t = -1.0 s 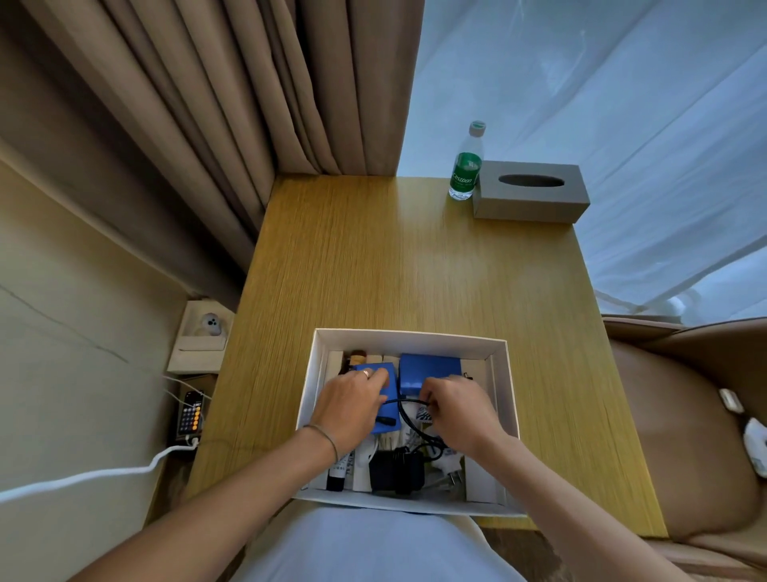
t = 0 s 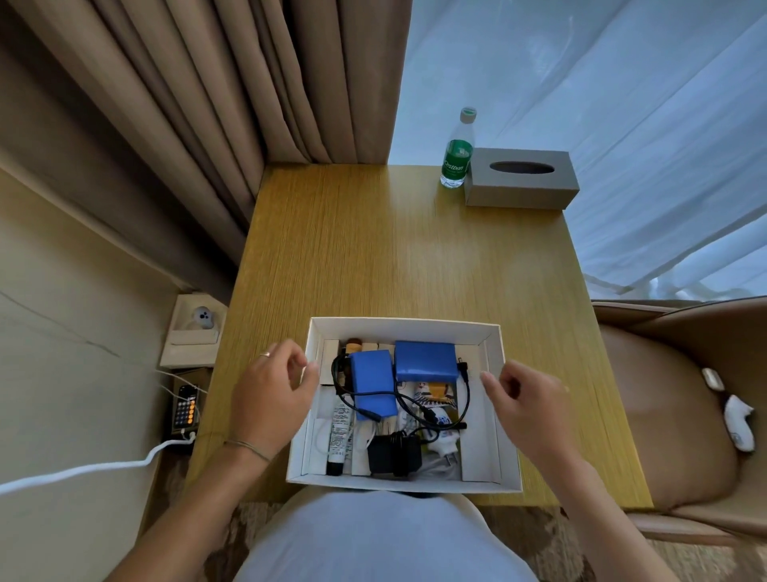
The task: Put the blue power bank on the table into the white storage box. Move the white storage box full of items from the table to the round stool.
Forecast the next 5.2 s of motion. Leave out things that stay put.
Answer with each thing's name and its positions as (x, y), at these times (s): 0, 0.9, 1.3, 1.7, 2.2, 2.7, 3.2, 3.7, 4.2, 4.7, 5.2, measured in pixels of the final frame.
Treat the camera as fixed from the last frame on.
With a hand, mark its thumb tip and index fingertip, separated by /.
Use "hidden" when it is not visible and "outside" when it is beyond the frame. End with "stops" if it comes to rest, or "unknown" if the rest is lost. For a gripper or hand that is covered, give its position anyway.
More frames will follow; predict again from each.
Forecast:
white storage box: (404, 404) (412, 386) (405, 390) (412, 447) outside outside hidden hidden hidden hidden hidden
blue power bank with black cable: (373, 384) (384, 369) (377, 365) (394, 410) outside outside hidden hidden hidden hidden hidden
left hand: (314, 362)/(303, 375) (315, 364)/(304, 393) (315, 346)/(297, 375) (342, 358)/(315, 379) (435, 494)/(394, 515) outside unknown
right hand: (481, 377)/(503, 403) (507, 374)/(515, 407) (511, 400)/(513, 441) (528, 531)/(511, 581) outside outside unknown

